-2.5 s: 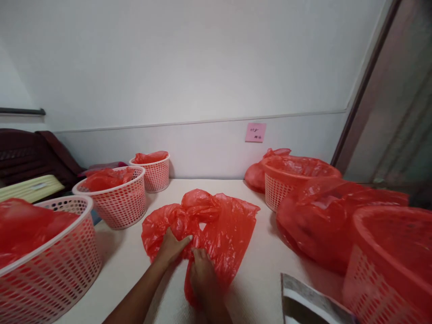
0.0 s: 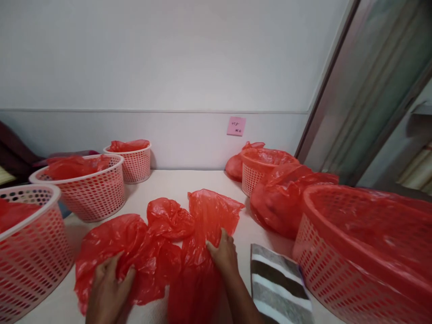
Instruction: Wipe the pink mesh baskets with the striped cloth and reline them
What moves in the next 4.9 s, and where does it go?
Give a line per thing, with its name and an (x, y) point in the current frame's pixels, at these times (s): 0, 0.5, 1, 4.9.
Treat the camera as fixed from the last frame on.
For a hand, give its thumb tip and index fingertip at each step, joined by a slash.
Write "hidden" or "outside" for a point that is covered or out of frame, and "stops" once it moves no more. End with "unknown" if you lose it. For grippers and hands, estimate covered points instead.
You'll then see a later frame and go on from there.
crumpled red plastic bag: (132, 250) (115, 246) stops
flat red plastic bag: (203, 248) (180, 248) (183, 253) (167, 304)
pink mesh basket: (358, 261) (358, 261) (358, 261) outside
red plastic liner bag: (375, 225) (375, 225) (375, 225) (254, 255)
left hand: (131, 263)/(122, 252) (159, 260)/(154, 247) (151, 264)/(148, 249) outside
right hand: (210, 241)/(223, 229) (180, 247)/(180, 234) (207, 234)/(205, 230) outside

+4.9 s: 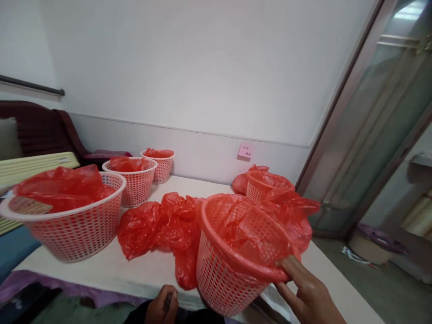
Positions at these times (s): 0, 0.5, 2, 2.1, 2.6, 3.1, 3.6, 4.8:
pink mesh basket: (236, 263) (233, 252) (238, 261) stops
red plastic liner bag: (248, 229) (239, 230) (240, 227) (239, 228) (238, 236) (239, 229) (244, 231) (257, 241)
striped cloth: (273, 304) (273, 304) (273, 304) (273, 304) (273, 304) (266, 282) (290, 284) (337, 311)
left hand: (179, 292)/(178, 302) (184, 276)/(184, 290) (213, 225)/(206, 226) (213, 229)/(207, 230) (222, 246)/(222, 251) (223, 239)/(222, 242) (227, 240)/(227, 243) (276, 246)/(285, 247)
right hand: (274, 274)/(276, 279) (273, 270)/(267, 259) (295, 244)/(297, 251) (297, 240)/(299, 250) (287, 226)/(289, 235) (265, 294)/(261, 275) (301, 302)/(289, 296) (296, 236)/(288, 231)

